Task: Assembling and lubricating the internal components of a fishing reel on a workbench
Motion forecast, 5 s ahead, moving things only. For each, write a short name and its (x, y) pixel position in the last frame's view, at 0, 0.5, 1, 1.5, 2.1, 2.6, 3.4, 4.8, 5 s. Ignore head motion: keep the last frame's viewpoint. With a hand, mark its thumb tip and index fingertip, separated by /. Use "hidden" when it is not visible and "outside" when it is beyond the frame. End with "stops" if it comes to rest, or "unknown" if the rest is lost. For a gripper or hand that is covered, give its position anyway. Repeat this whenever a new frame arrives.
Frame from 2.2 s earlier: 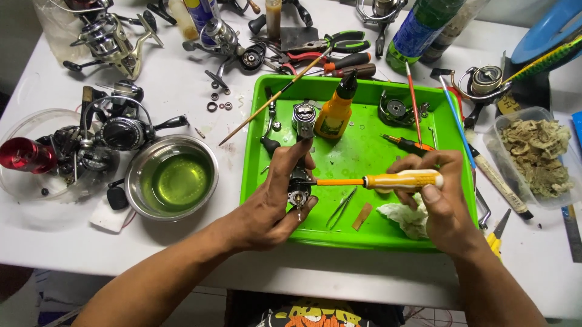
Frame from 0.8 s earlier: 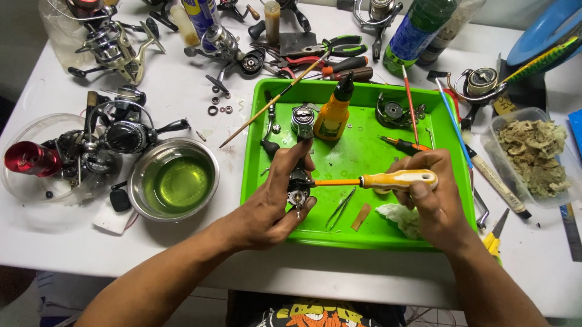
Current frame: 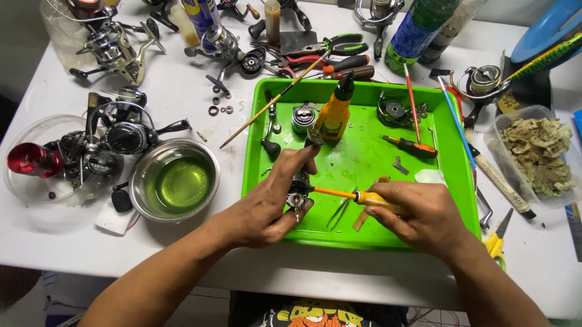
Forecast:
small dark fishing reel body: (298, 191) (298, 192) (281, 171) (275, 177) (273, 205) (281, 171) (300, 175) stops
yellow-handled screwdriver: (366, 199) (367, 201) (472, 125) (456, 167) (432, 196) stops
crumpled white tissue: (429, 180) (429, 180) (429, 180) (429, 180) (429, 180) (429, 180) (429, 180) (323, 200) (314, 190)
left hand: (307, 205)/(315, 148) (305, 206)/(316, 150) (296, 185)/(293, 135) (268, 149)/(287, 134) (274, 158)/(311, 145) (205, 135)/(218, 91) (228, 148)/(252, 117) (305, 197)/(304, 188) (305, 186)/(309, 169)
right hand: (371, 212)/(371, 193) (371, 211)/(365, 198) (468, 152)/(464, 148) (448, 176)/(466, 185) (345, 211)/(345, 183) (334, 151)/(332, 149) (340, 180)/(332, 170) (322, 208)/(318, 185) (322, 194)/(319, 185)

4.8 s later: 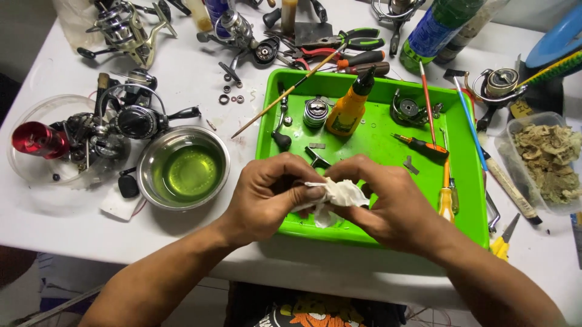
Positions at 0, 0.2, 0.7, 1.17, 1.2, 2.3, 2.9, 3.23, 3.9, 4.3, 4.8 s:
crumpled white tissue: (335, 195) (326, 185) (302, 196) (316, 200) (322, 197) (304, 185) (311, 198) (339, 179) (327, 196) (334, 186) (346, 191)
left hand: (319, 192)/(319, 183) (321, 180)/(325, 163) (293, 202)/(317, 151) (333, 211)/(346, 148) (334, 212)/(349, 151) (316, 179)/(324, 166) (330, 197)/(318, 191) (326, 195)/(329, 163) (318, 198)/(329, 169) (328, 198)/(328, 175) (323, 195)/(325, 175)
right hand: (334, 203)/(331, 180) (334, 190)/(333, 180) (309, 212)/(316, 185) (320, 206)/(319, 200) (326, 201)/(326, 194) (377, 183)/(391, 164) (318, 219)/(324, 189) (345, 192)/(349, 182) (332, 208)/(337, 197) (339, 204)/(341, 180) (347, 204)/(355, 188)

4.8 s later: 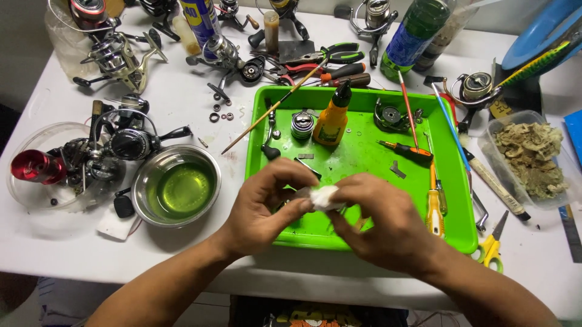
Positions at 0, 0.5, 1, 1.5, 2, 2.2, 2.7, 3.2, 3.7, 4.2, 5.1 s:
crumpled white tissue: (324, 198) (325, 206) (336, 208) (349, 210) (423, 219) (386, 215) stops
steel bowl of green liquid: (176, 185) (176, 185) (176, 185) (176, 185) (176, 185) (176, 185) (176, 185) (170, 187) (182, 180) (197, 165) (201, 163)
left hand: (307, 204)/(308, 185) (258, 229)/(283, 164) (240, 235)/(288, 158) (256, 235)/(311, 164) (228, 217)/(250, 176) (171, 200)/(177, 169) (128, 210)/(118, 218) (138, 209)/(132, 189) (155, 202)/(150, 184) (170, 190)/(165, 173) outside
right hand: (332, 211)/(337, 194) (333, 216)/(336, 200) (334, 220)/(338, 206) (355, 211)/(357, 206) (432, 231)/(435, 198) (443, 215)/(454, 198) (420, 205)/(424, 182) (412, 211)/(418, 191) (378, 206)/(381, 191) (381, 209)/(382, 190) (400, 209)/(405, 188)

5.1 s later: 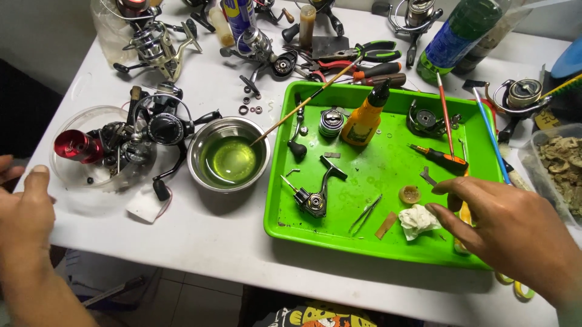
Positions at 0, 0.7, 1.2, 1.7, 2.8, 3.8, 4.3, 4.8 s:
clear round container of reel parts: (96, 148) (95, 149) (123, 166) (162, 189) (378, 204) (374, 191) (380, 238) (376, 185)
left hand: (38, 168)/(11, 158) (56, 175)/(55, 147) unknown
right hand: (431, 215)/(438, 194) (441, 210)/(447, 193) (441, 207)/(445, 189) (437, 206)/(441, 187) (439, 187)/(424, 149) (436, 160)/(403, 136) (411, 175)/(383, 145) (425, 164)/(418, 126)

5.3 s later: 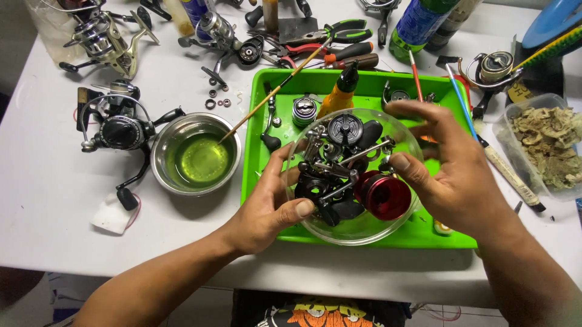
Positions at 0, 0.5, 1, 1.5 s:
clear round container of reel parts: (355, 176) (346, 196) (351, 182) (353, 183)
left hand: (307, 204)/(307, 142) (317, 215)/(312, 151) (313, 204)/(308, 147) (312, 200)/(311, 148)
right hand: (393, 159)/(395, 111) (350, 177)/(317, 164) (370, 188)/(355, 174) (383, 210)/(358, 178)

